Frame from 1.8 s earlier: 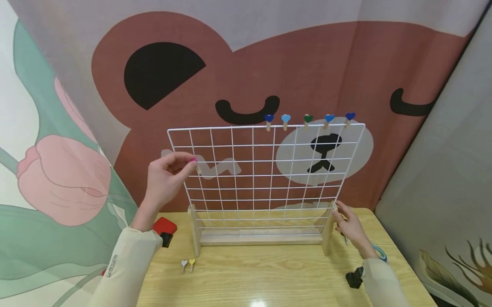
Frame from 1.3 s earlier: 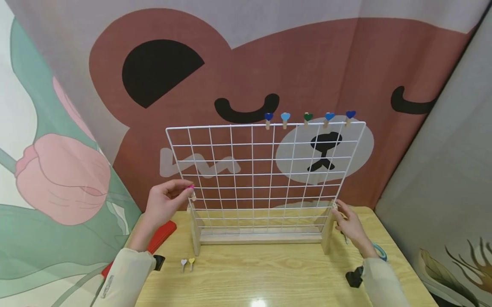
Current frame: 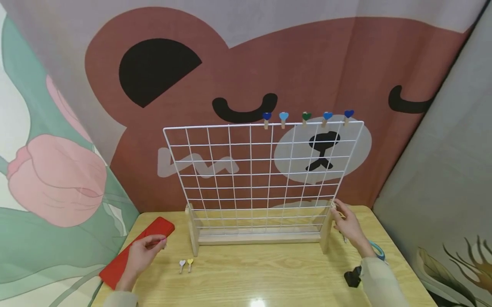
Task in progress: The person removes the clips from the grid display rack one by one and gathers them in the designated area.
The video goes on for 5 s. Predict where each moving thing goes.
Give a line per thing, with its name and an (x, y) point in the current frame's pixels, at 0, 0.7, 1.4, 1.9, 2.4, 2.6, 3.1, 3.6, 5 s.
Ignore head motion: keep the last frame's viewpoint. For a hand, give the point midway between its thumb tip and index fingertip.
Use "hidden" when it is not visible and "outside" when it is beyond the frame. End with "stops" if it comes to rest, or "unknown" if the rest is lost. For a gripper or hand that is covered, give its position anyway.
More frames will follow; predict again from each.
pink heart clip: (164, 241) (173, 264) (173, 267) (174, 267) (174, 266) (174, 266) (174, 266) (174, 266) hidden
left hand: (167, 241) (176, 258) (177, 263) (176, 261) (165, 250) (164, 238) (171, 199) (193, 180) (267, 118)

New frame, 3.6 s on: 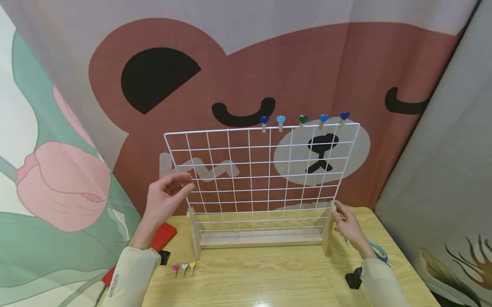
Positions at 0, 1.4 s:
left hand: (193, 183) (264, 122)

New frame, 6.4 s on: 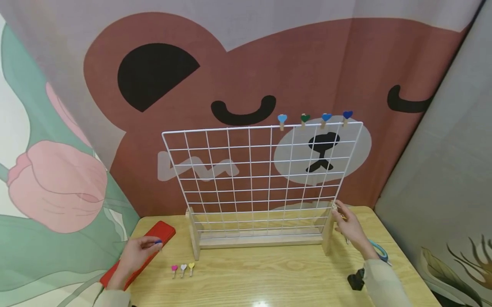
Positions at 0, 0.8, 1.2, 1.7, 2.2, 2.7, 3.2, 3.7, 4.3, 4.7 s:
dark blue heart clip: (158, 244) (165, 267) (166, 268) (165, 269) (167, 272) (167, 272) (167, 272) (167, 272) hidden hidden
left hand: (163, 243) (168, 267) (169, 270) (168, 270) (160, 258) (174, 216) (193, 175) (221, 148) (240, 126) (256, 119)

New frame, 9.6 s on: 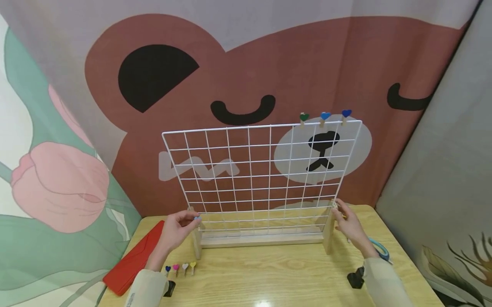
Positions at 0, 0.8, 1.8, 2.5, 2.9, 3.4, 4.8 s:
light blue heart clip: (198, 220) (188, 263) (190, 283) (189, 285) (191, 284) (189, 285) (190, 289)
left hand: (202, 219) (193, 260) (192, 283) (193, 282) (194, 281) (190, 282) (251, 185)

